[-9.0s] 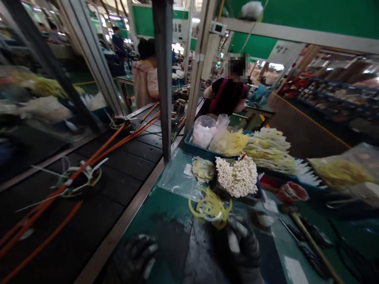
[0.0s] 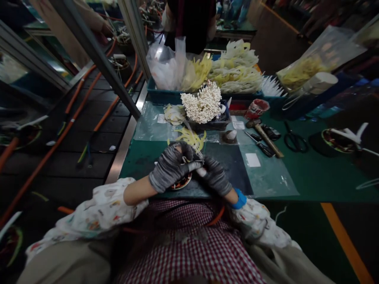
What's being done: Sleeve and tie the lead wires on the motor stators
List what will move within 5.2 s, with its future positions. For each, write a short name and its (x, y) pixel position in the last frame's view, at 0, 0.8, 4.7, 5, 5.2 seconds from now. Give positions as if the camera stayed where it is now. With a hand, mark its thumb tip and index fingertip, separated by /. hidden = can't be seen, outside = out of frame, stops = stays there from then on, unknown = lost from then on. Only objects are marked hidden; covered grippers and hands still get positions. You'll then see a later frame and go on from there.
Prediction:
motor stator with orange cable: (179, 174) (173, 170) (162, 167) (166, 168) (168, 167)
right hand: (196, 166)/(194, 160) (210, 180)/(212, 177) (165, 195)/(160, 181) unknown

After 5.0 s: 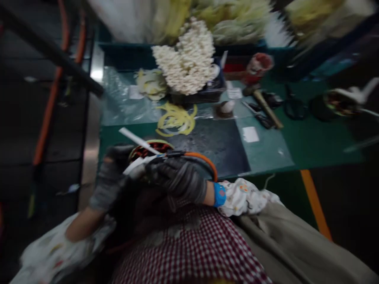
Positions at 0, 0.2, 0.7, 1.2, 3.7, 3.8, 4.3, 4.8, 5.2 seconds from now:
motor stator with orange cable: (151, 158) (153, 157) (152, 157) (153, 157) (172, 150) (175, 149) (182, 146) (178, 145) (162, 149)
left hand: (145, 163)/(134, 151) (147, 166)/(134, 151) (139, 166)/(129, 153) (145, 168)/(131, 153) (175, 163)/(160, 137) (175, 162)/(165, 136) (176, 160)/(176, 129) (177, 160)/(171, 129) (171, 168)/(148, 134)

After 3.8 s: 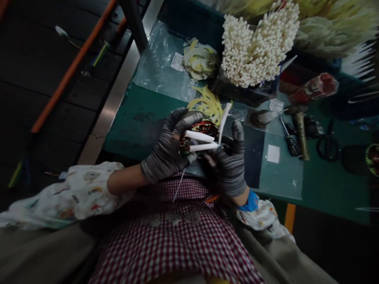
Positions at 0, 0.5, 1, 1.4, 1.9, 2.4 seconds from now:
motor stator with orange cable: (201, 137) (208, 137) (206, 135) (190, 131) (183, 127) (185, 131)
left hand: (194, 150)/(202, 119) (195, 148)/(213, 117) (197, 149)/(210, 114) (189, 155)/(185, 109) (170, 147)/(177, 104) (170, 153)/(172, 109)
right hand: (205, 150)/(215, 130) (205, 149)/(220, 121) (203, 149)/(227, 117) (196, 160)/(186, 150) (173, 145)/(171, 137) (179, 161)/(174, 154)

